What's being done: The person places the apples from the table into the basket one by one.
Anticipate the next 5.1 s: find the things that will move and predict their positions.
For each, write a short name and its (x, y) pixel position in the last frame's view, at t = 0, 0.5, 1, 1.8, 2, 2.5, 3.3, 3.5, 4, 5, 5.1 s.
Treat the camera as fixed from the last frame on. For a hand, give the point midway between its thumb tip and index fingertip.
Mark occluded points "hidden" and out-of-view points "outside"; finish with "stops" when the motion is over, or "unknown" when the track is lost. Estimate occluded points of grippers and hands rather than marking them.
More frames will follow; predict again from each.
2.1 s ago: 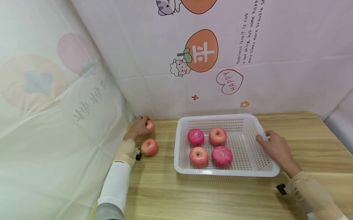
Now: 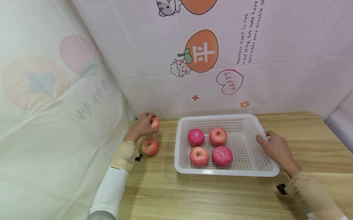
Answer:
red apple: (152, 124) (155, 124) (158, 123) (163, 123) (165, 122) (167, 122) (172, 122) (173, 122) (176, 122) (184, 121) (185, 121)
left hand: (160, 123) (163, 123) (166, 123) (171, 123) (172, 123) (175, 123) (180, 123) (181, 123) (184, 123) (192, 122) (193, 123)

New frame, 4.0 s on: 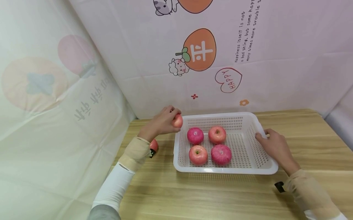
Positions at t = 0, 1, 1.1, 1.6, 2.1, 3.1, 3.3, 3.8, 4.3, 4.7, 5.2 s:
red apple: (175, 121) (183, 120) (184, 120) (187, 120) (190, 119) (198, 119) (200, 119) (203, 120) (206, 121) (209, 123) (212, 124)
left hand: (183, 122) (191, 122) (192, 122) (195, 122) (198, 120) (206, 120) (208, 120) (211, 121) (214, 123) (217, 124) (220, 125)

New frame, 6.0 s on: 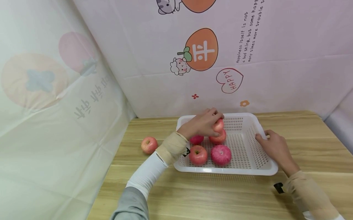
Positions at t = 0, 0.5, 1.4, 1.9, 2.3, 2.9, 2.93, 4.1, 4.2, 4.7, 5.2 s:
red apple: (217, 125) (219, 126) (226, 127) (228, 127) (230, 127) (233, 128) (233, 128) (240, 129) stops
left hand: (225, 127) (227, 128) (233, 128) (236, 129) (238, 129) (240, 129) (240, 129) (248, 130) stops

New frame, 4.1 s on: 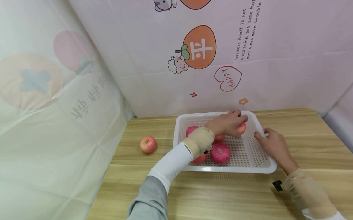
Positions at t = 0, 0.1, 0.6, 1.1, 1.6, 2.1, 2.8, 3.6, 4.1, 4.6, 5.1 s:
red apple: (239, 127) (239, 127) (240, 128) (240, 130) (239, 132) (238, 132) stops

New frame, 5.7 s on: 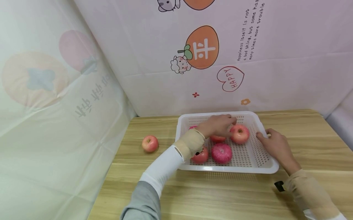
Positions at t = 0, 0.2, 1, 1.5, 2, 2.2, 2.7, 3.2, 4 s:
left hand: (237, 130) (232, 127) (219, 122) (209, 122) (201, 120) (198, 119) (188, 119) (181, 121) (171, 127)

